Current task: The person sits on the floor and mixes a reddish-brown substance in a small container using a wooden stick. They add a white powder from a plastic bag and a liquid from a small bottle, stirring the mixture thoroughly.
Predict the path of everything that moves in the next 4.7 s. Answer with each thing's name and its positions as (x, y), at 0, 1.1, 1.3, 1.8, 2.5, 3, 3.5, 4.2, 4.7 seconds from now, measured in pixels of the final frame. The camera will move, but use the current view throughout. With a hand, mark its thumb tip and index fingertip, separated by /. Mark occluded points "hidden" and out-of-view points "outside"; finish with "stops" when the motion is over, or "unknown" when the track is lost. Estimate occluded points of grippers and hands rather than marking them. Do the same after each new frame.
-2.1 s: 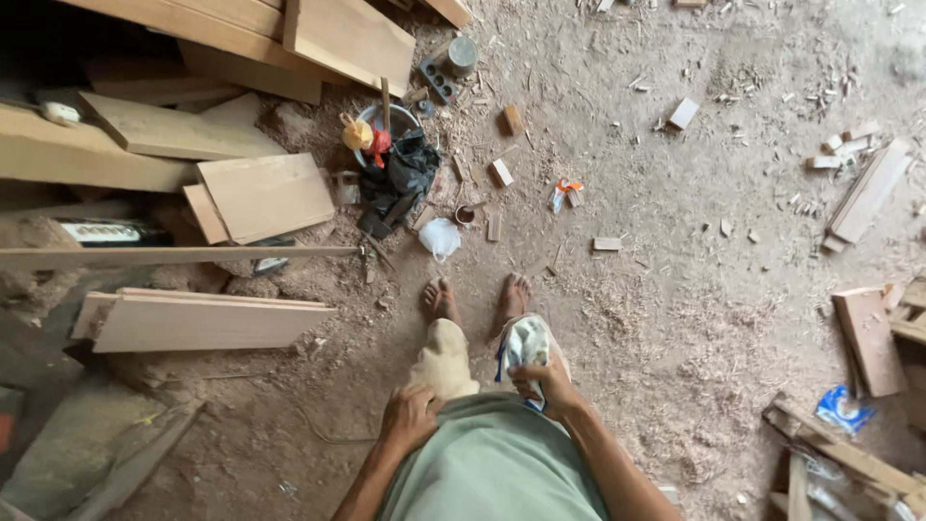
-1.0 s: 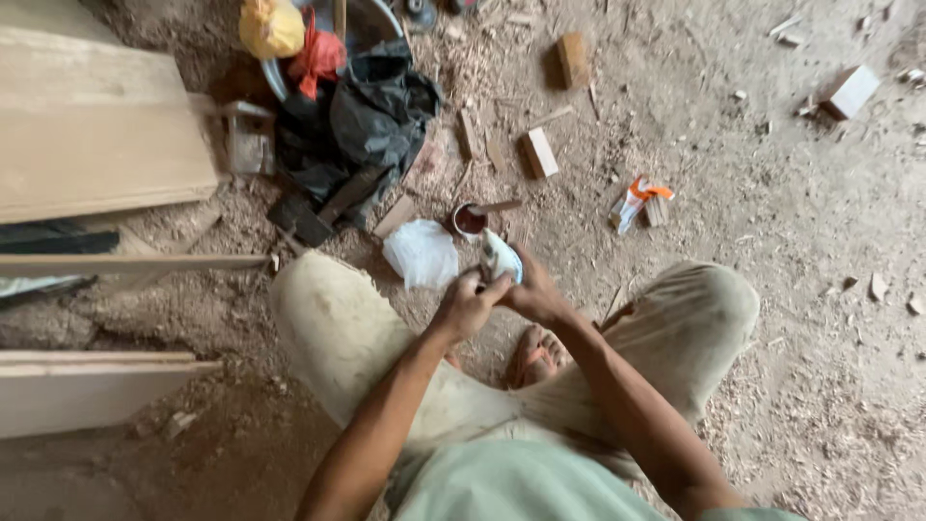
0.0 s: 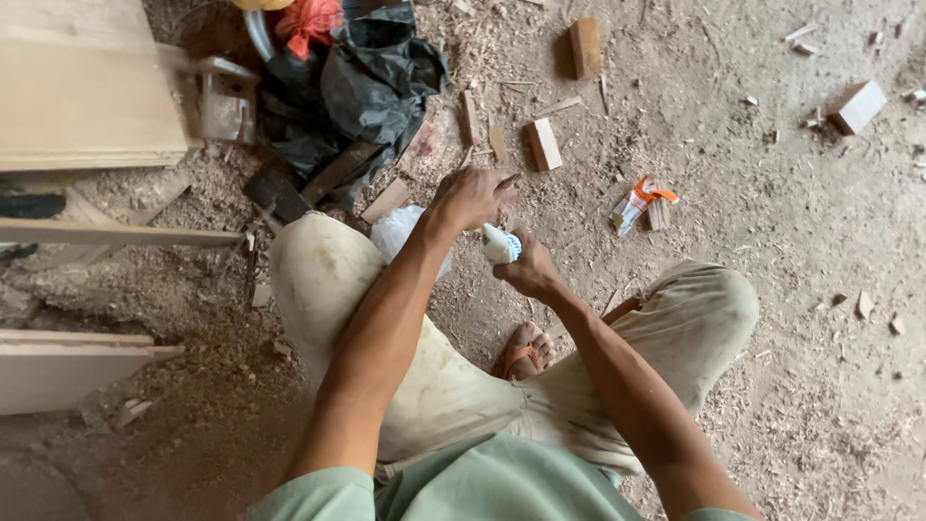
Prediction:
flat wooden stirring stick: (506, 182) (472, 188) (474, 188) (466, 185) (462, 182) (460, 182) (454, 183) (453, 181) (450, 172)
left hand: (514, 190)/(503, 191) (503, 188)/(492, 180) (508, 186)/(495, 177) (502, 181)/(492, 176) (499, 177)/(491, 176) (500, 178)/(488, 161) (498, 176)/(489, 160) stops
right hand: (497, 271)/(503, 246) (493, 263)/(507, 238) (491, 261)/(509, 238) (490, 260)/(510, 236) (491, 252)/(509, 236) (500, 243)/(512, 233) (501, 238)/(514, 229) (498, 257)/(507, 236) (492, 260)/(512, 242)

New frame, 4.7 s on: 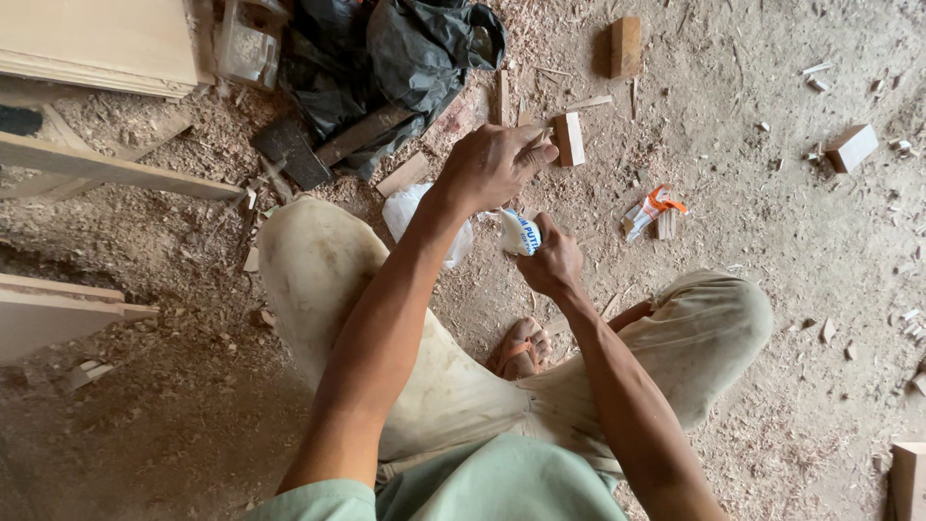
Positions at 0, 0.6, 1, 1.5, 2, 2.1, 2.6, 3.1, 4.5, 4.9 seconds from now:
left hand: (553, 154)/(537, 140) (551, 154)/(536, 135) (547, 161)/(531, 145) (550, 157)/(533, 137) (550, 155)/(533, 131) (550, 154)/(533, 132) (548, 152)/(532, 138) (554, 152)/(539, 132) (545, 154)/(532, 144) (546, 156)/(527, 162)
right hand: (506, 250)/(531, 235) (530, 244)/(539, 230) (530, 235)/(542, 223) (525, 230)/(535, 222) (516, 240)/(529, 222) (516, 240)/(529, 222) (525, 228)/(536, 224) (508, 240)/(529, 232) (513, 243)/(530, 233) (519, 253)/(534, 239)

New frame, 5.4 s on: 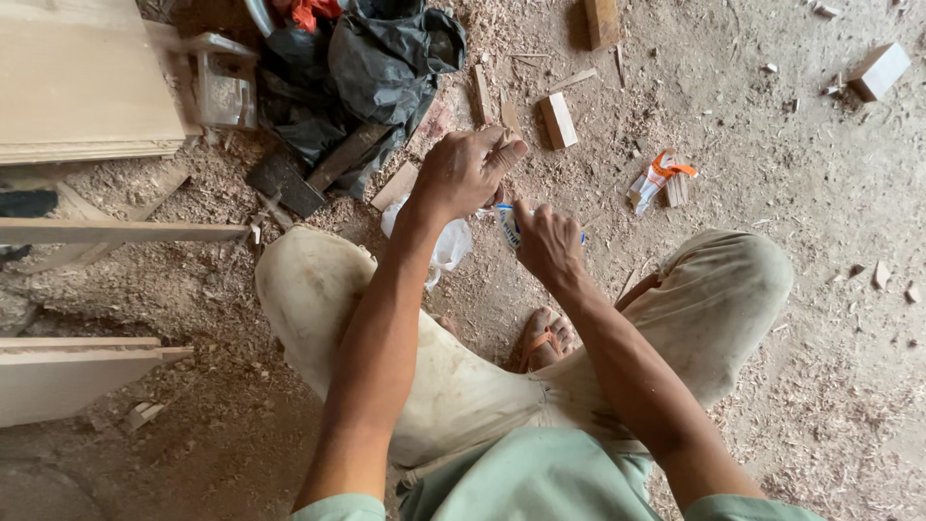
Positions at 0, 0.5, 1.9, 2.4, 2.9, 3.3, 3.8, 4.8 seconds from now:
white glue pouch with blue lettering: (512, 226) (569, 163) outside stops
small round mixing cup: (493, 195) hidden (475, 148) (467, 159) (472, 164) stops
flat wooden stirring stick: (501, 142) (495, 145) (488, 133) (477, 154) (479, 156) (487, 151) (487, 159) (490, 161)
left hand: (518, 147)/(497, 162) (506, 142)/(484, 151) (470, 152)/(480, 144) (447, 181)/(454, 134) (435, 176)/(453, 138) (455, 187)/(454, 140) (460, 186)/(452, 142) (457, 179)/(455, 141)
right hand: (519, 231)/(522, 208) (552, 196)/(568, 156) (475, 142)/(473, 131) (493, 147)/(488, 151) (494, 149)/(487, 156) (499, 149)/(495, 162) stops

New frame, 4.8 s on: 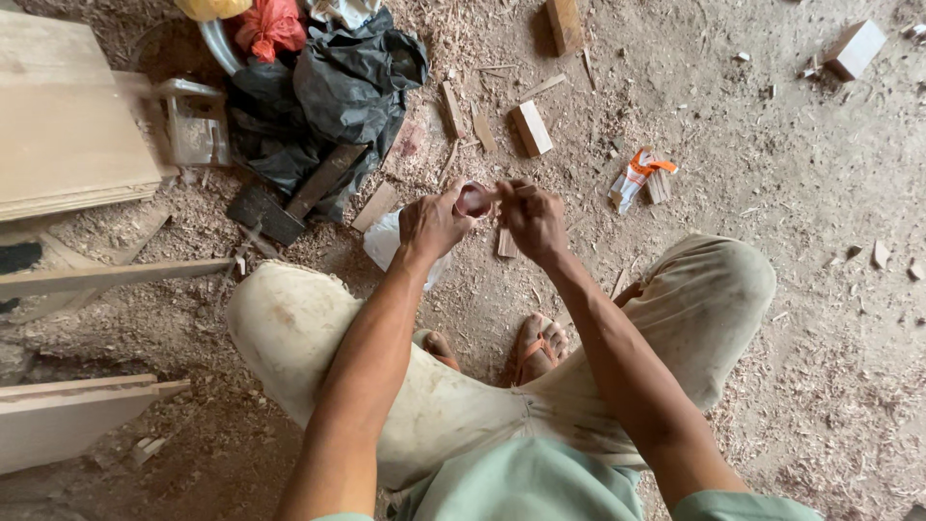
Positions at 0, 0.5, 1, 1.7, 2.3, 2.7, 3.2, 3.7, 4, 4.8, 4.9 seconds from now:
right hand: (500, 188)/(494, 198) (495, 190)/(492, 204) (500, 188)/(495, 204) (487, 205)/(478, 207) (495, 187)/(492, 204) (492, 187)/(495, 203) (504, 178)/(500, 195) (496, 190)/(494, 204) stops

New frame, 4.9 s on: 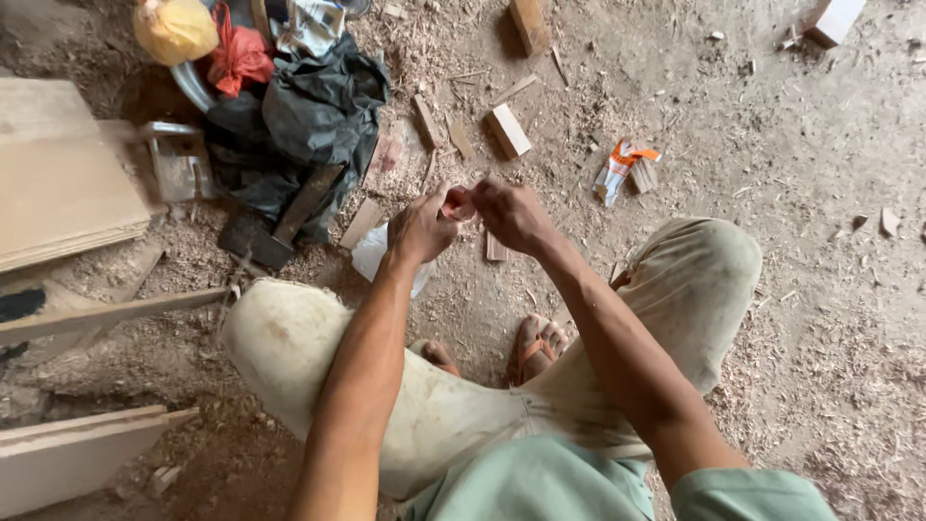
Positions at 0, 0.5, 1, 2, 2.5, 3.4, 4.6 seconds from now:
flat wooden stirring stick: (467, 204) (469, 204) (471, 204) (464, 210) (466, 175) stops
white plastic bag of powder: (383, 256) (383, 256) (383, 256) (383, 256) (383, 256) (409, 308) (546, 231)
left hand: (450, 219)/(441, 181) (447, 220)/(445, 175) (454, 227)/(446, 181) (454, 228)/(441, 187) (419, 301)/(393, 248) (391, 250)/(405, 230) (533, 224)/(573, 222)
right hand: (476, 190)/(474, 203) (468, 212)/(458, 211) (478, 201)/(484, 211) (465, 205)/(471, 211) (452, 297)/(450, 276) (443, 323)/(444, 319) (451, 167)/(469, 168)

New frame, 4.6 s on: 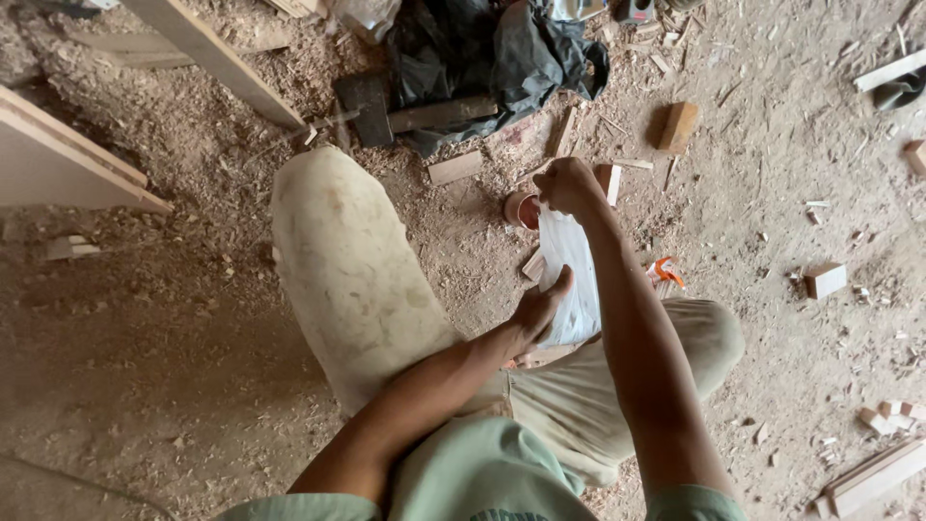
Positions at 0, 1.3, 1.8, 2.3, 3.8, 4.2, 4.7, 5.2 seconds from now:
small round mixing cup: (522, 210) (522, 210) (522, 210) (522, 210) (522, 210) (515, 208) (519, 196) (550, 222)
flat wooden stirring stick: (532, 174) (532, 174) (532, 174) (532, 174) (532, 174) (531, 200) (558, 196) (580, 216)
white plastic bag of powder: (569, 282) (558, 280) (562, 278) (560, 274) (469, 143) stops
left hand: (567, 268)/(581, 294) (566, 267)/(584, 292) (567, 265)/(586, 292) (568, 264)/(585, 286) (486, 288)/(470, 248) (497, 234)/(493, 195) (515, 221)/(514, 169) (529, 249)/(548, 202)
right hand: (537, 179)/(545, 192) (524, 195)/(535, 203) (533, 188)/(542, 195) (533, 183)/(543, 193) (590, 165)/(592, 147) (529, 192)/(523, 189) (556, 192)/(553, 191) (610, 201)/(587, 224)

